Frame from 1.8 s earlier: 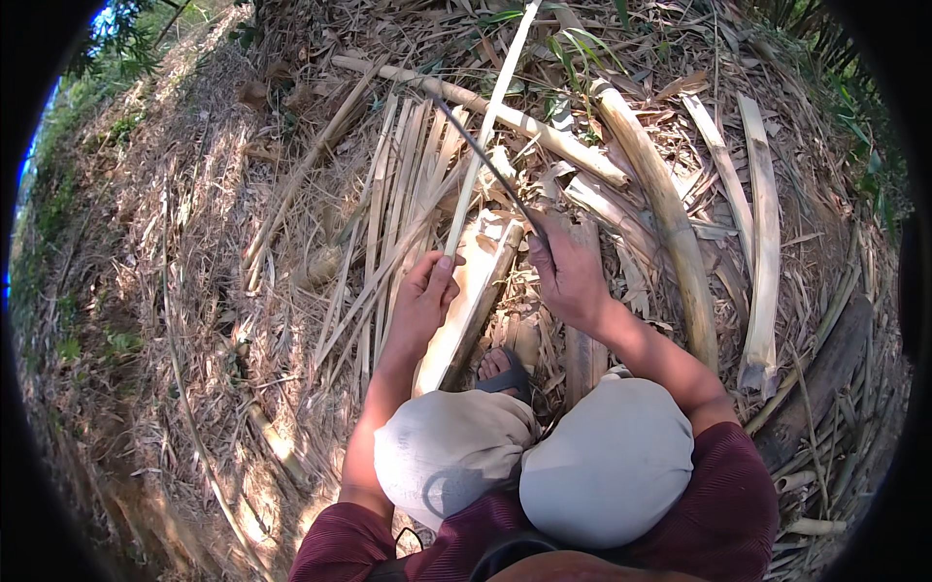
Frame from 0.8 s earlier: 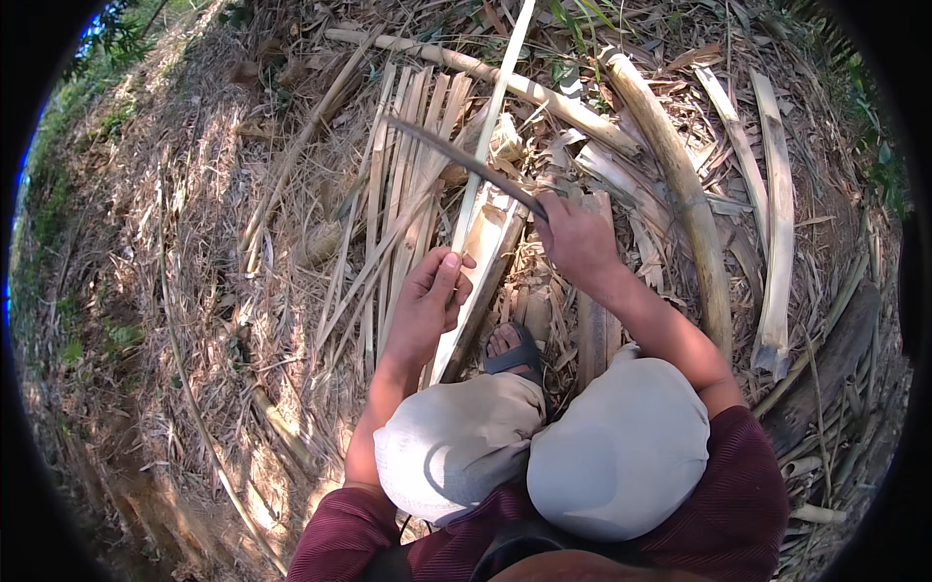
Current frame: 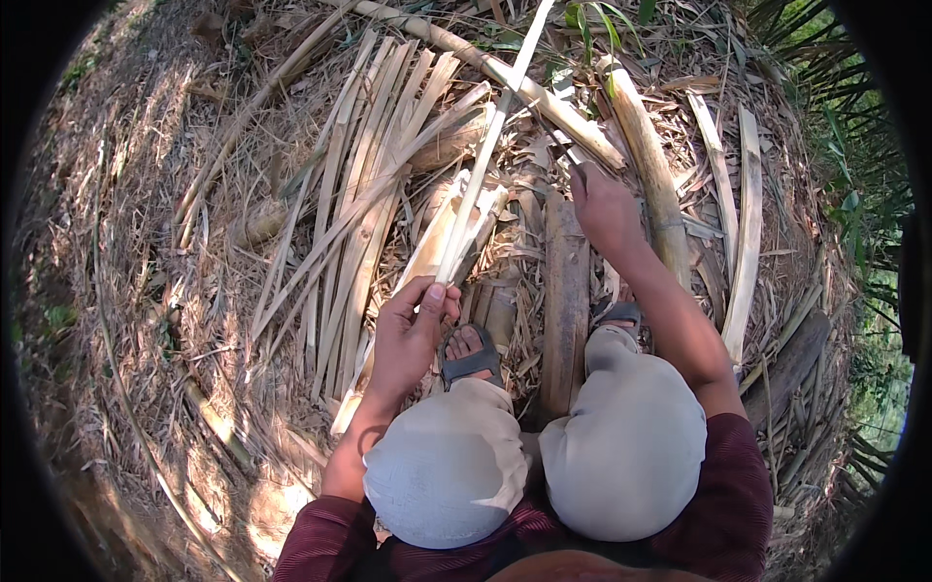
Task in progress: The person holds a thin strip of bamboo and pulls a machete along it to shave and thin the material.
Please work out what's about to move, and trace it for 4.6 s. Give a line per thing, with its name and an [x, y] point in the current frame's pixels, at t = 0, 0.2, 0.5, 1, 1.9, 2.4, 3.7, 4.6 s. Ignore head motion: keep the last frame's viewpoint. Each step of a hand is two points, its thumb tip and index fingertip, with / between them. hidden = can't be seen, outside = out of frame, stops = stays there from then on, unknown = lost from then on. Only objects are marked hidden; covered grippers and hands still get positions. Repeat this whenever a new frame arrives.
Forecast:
machete with wooden handle: [559, 145] [449, 268] [489, 191] [447, 268] [460, 255] [454, 265] [550, 133] [450, 238]
long thin bamboo strip: [469, 204] [468, 197] [479, 203] [462, 211] [464, 224] [470, 215] [483, 223] [476, 207]
left hand: [442, 285]/[457, 294] [449, 269]/[463, 275] [449, 274]/[465, 288] [436, 280]/[436, 281] [439, 284]/[439, 275] [441, 300]/[444, 291] [446, 311]/[446, 307] [467, 253]/[472, 270]
right hand: [570, 179]/[580, 177] [509, 270]/[510, 259] [536, 221]/[541, 207] [506, 270]/[507, 259] [524, 253]/[517, 242] [517, 261]/[518, 251] [497, 183]/[524, 183] [514, 228]/[528, 223]

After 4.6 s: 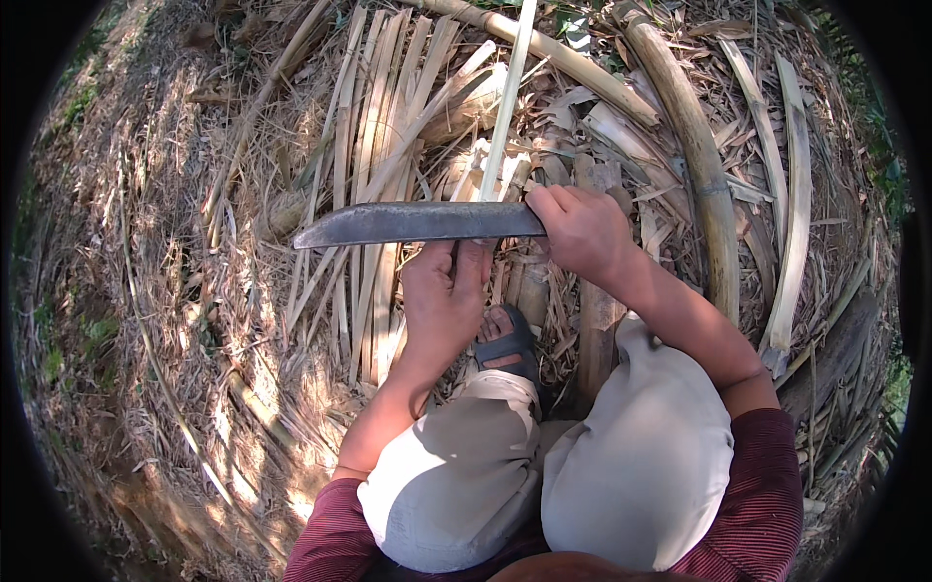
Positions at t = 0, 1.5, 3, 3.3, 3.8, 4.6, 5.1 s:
machete with wooden handle: [466, 220] [546, 114] [331, 259] [332, 241] [400, 8] [474, 334] [611, 162]
long thin bamboo strip: [488, 186] [255, 301] [316, 288] [315, 263] [158, 245] [441, 354] [581, 283]
right hand: [539, 204]/[554, 197] [559, 200]/[566, 220] [314, 406]/[369, 334] [311, 378]/[369, 310] [460, 160]/[484, 146] [592, 291]/[583, 284] [669, 224]/[683, 213]

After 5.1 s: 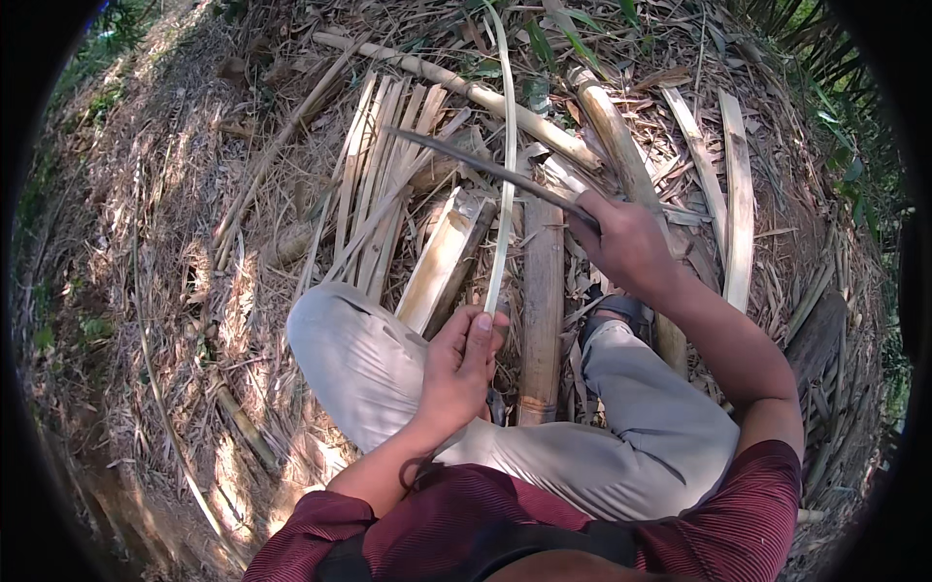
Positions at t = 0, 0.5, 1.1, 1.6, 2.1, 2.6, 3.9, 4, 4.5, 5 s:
machete with wooden handle: [524, 183] [487, 300] [508, 275] [519, 207] [528, 196] [496, 261] [508, 285] [532, 222] [539, 172] [564, 150]
long thin bamboo strip: [499, 262] [503, 256] [521, 220] [516, 259] [520, 278] [509, 288] [511, 266] [511, 281] [517, 291] [507, 279]
left hand: [489, 314]/[506, 323] [494, 314]/[496, 316] [506, 304]/[504, 299] [507, 288]/[528, 289] [506, 280]/[532, 307] [500, 287]/[525, 295] [514, 325]/[522, 345] [513, 347]/[519, 371] [505, 409]/[503, 429] [474, 435]/[485, 452]
right hand: [573, 223]/[583, 214] [544, 299]/[550, 284] [551, 256]/[561, 253] [535, 248]/[543, 250] [517, 248]/[539, 270] [549, 286]/[557, 265] [555, 281]/[563, 267] [568, 238]/[579, 233] [574, 189]/[582, 188] [551, 157]/[535, 188]

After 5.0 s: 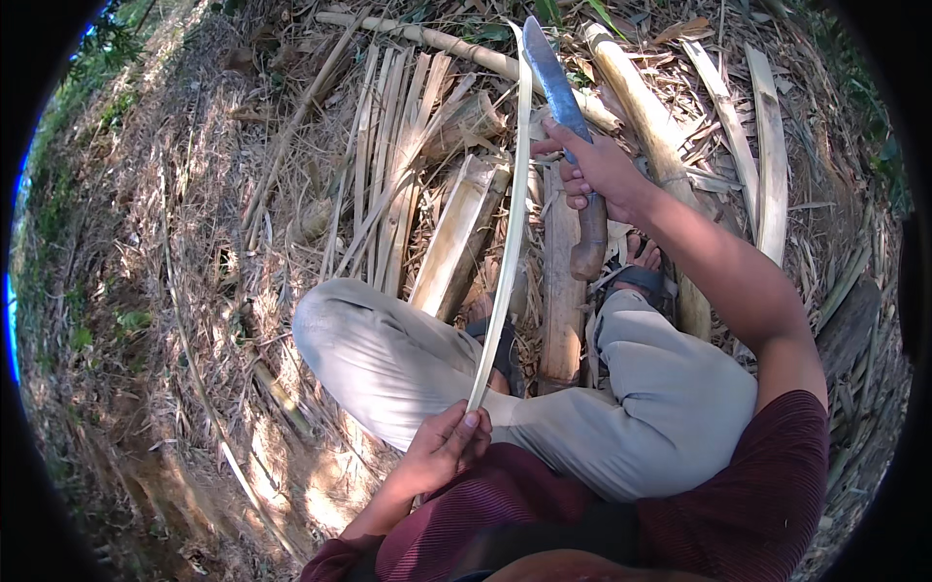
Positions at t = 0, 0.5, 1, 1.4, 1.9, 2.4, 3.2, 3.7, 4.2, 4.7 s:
machete with wooden handle: [568, 113] [540, 84] [433, 240] [455, 253] [451, 202] [437, 214] [466, 150] [609, 32] [600, 32] [563, 42]
long thin bamboo strip: [511, 255] [479, 247] [456, 207] [469, 202] [443, 168] [457, 171] [468, 196] [498, 188] [504, 215] [486, 190]
left hand: [474, 416]/[487, 433] [451, 359]/[465, 344] [449, 249]/[475, 271] [470, 262]/[488, 279] [422, 224]/[451, 227] [427, 238]/[454, 254] [449, 237]/[473, 246] [473, 253]/[481, 271] [464, 326]/[473, 323] [459, 208]/[483, 244]
right hand: [552, 123]/[540, 156] [499, 126]/[506, 128] [510, 256]/[526, 240] [530, 216]/[530, 207] [533, 214]/[538, 190] [521, 171]/[522, 160] [544, 145]/[547, 132] [603, 71]/[610, 105] [546, 72]/[542, 81] [559, 118]/[549, 136]

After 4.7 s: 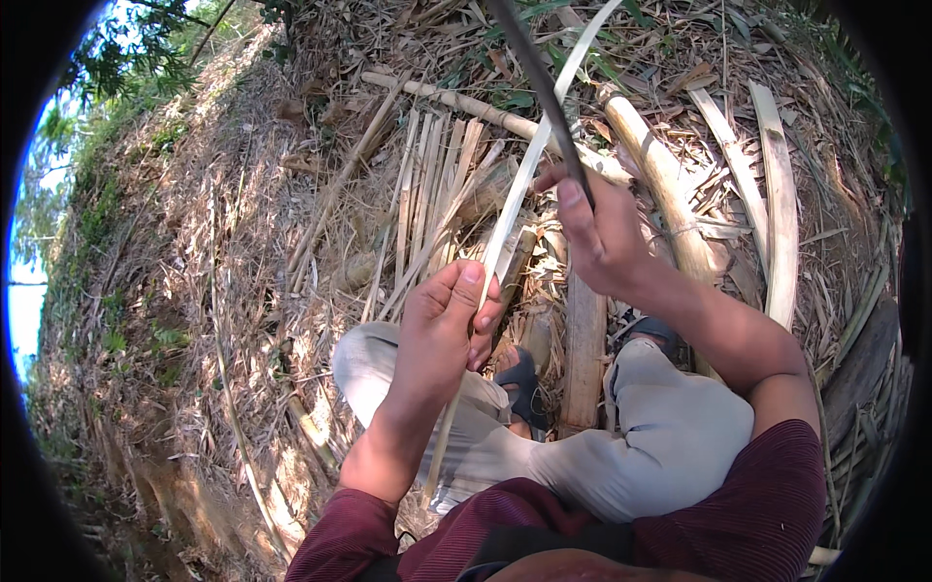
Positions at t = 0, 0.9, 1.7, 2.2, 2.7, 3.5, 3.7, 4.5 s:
machete with wooden handle: [556, 119] [486, 257] [614, 121] [581, 104] [541, 219] [690, 98] [752, 105] [622, 159]
long thin bamboo strip: [495, 247] [505, 214] [521, 265] [511, 269] [516, 276] [518, 270] [498, 275] [540, 292]
left hand: [474, 262]/[492, 291] [489, 278]/[497, 303] [486, 320]/[496, 347] [471, 348]/[476, 378] [478, 335]/[487, 360] [429, 401]/[435, 432] [375, 421]/[381, 446] [436, 446]/[439, 461]
right hand: [551, 187]/[552, 201] [524, 258]/[571, 214] [623, 128]/[634, 163] [598, 137]/[623, 161] [563, 239]/[591, 214] [692, 120]/[705, 148] [750, 100]/[753, 139] [591, 185]/[608, 206]

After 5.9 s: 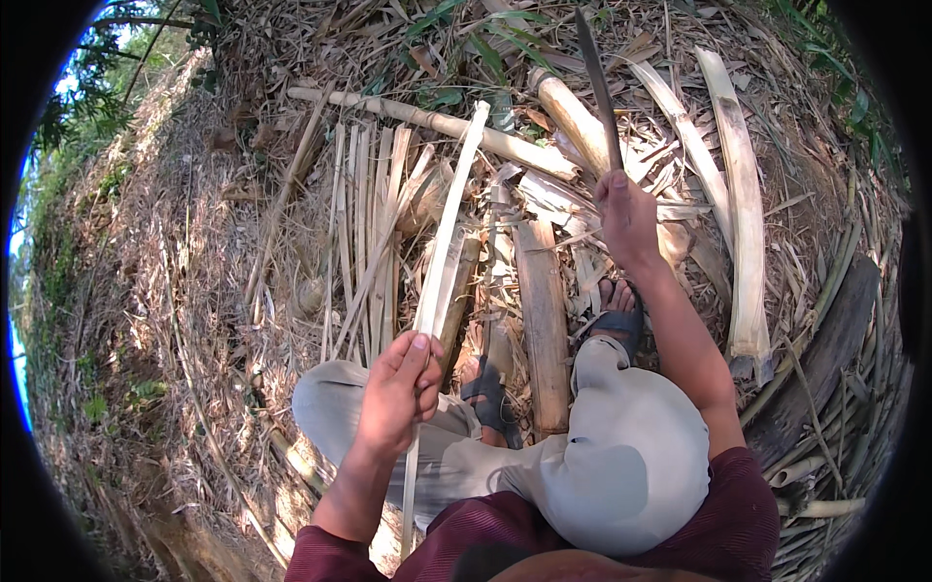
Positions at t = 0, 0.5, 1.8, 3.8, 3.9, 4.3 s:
machete with wooden handle: [609, 124] [513, 279] [624, 241] [626, 207] [662, 203] [585, 273]
long thin bamboo strip: [428, 298] [510, 306] [564, 317] [569, 284] [568, 289] [564, 290]
left hand: [419, 337]/[437, 353] [522, 291]/[521, 290] [566, 316]/[573, 337] [567, 287]/[563, 303] [563, 294]/[558, 310] [561, 304]/[554, 315]
right hand: [609, 174]/[602, 201] [538, 300]/[571, 292] [653, 277]/[654, 261] [662, 238]/[670, 240] [679, 224]/[687, 228] [634, 277]/[637, 268]

